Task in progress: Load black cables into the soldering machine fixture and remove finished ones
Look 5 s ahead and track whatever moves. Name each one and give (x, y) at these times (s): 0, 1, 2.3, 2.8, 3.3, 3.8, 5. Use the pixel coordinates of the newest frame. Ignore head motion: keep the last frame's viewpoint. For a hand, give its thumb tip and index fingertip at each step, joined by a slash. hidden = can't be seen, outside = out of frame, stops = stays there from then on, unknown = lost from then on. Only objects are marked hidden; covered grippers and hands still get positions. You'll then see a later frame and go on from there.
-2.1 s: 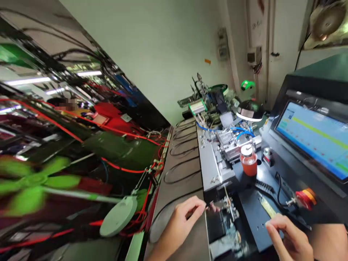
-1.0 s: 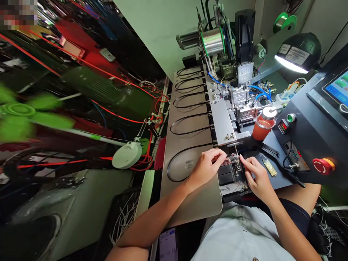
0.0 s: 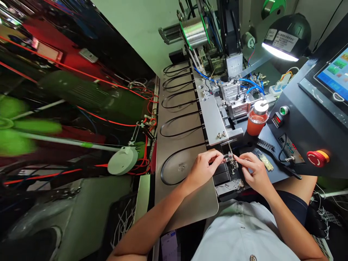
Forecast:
black cable: (162, 174) (163, 176) (163, 177) (163, 175) (155, 167) (159, 173) (159, 153)
left hand: (224, 156)/(224, 163) (231, 167)/(231, 173) (226, 157)/(228, 164) (227, 156)/(228, 162) (227, 162)/(233, 160) (218, 163)/(218, 164) (96, 168)/(108, 166)
right hand: (245, 165)/(231, 159) (236, 168)/(238, 174) (252, 159)/(252, 166) (233, 153)/(238, 162) (234, 153)/(239, 161) (241, 159)/(232, 157) unknown

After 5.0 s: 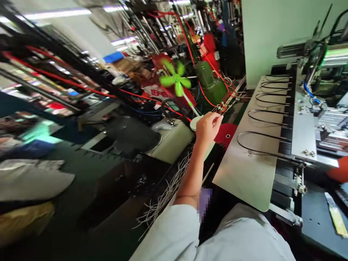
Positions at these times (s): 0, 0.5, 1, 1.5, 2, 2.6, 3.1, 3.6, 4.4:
black cable: hidden hidden (225, 111) (246, 152) (243, 152) (245, 157) (235, 149) stops
left hand: (224, 120)/(224, 122) (215, 147)/(213, 146) (228, 119)/(229, 119) (315, 183)/(308, 188) (311, 186)/(306, 192) (320, 188)/(313, 192) (296, 170)/(293, 177) (297, 170)/(294, 178) (296, 175)/(301, 177)

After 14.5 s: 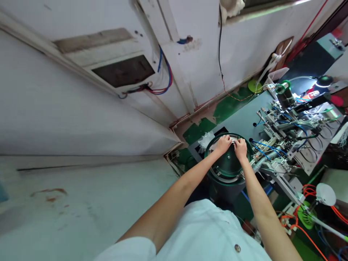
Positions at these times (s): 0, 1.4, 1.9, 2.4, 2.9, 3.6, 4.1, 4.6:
left hand: (232, 143)/(233, 143) (235, 171)/(235, 172) (234, 175)/(233, 177) (231, 176)/(231, 178) (232, 178)/(231, 180) (242, 186)/(239, 186) (236, 183)/(239, 180) (233, 181)/(238, 177)
right hand: (235, 144)/(233, 143) (256, 182)/(255, 179) (246, 180)/(244, 183) (247, 179)/(244, 180) (248, 169)/(247, 169) (240, 184)/(236, 183) (250, 171)/(248, 171) (247, 170)/(246, 171)

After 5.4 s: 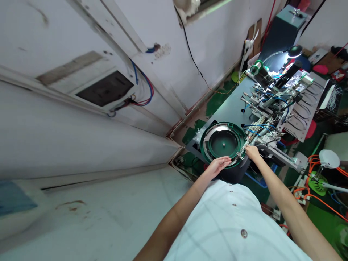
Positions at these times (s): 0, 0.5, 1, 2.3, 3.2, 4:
left hand: (226, 161)/(229, 158) (223, 161)/(225, 157) (225, 153)/(234, 156) (223, 130)/(224, 131) (231, 147)/(231, 147) (237, 151)/(237, 151)
right hand: (244, 151)/(245, 149) (248, 154)/(245, 153) (232, 162)/(229, 163) (244, 162)/(242, 164) (243, 150)/(242, 152) (237, 152)/(235, 154)

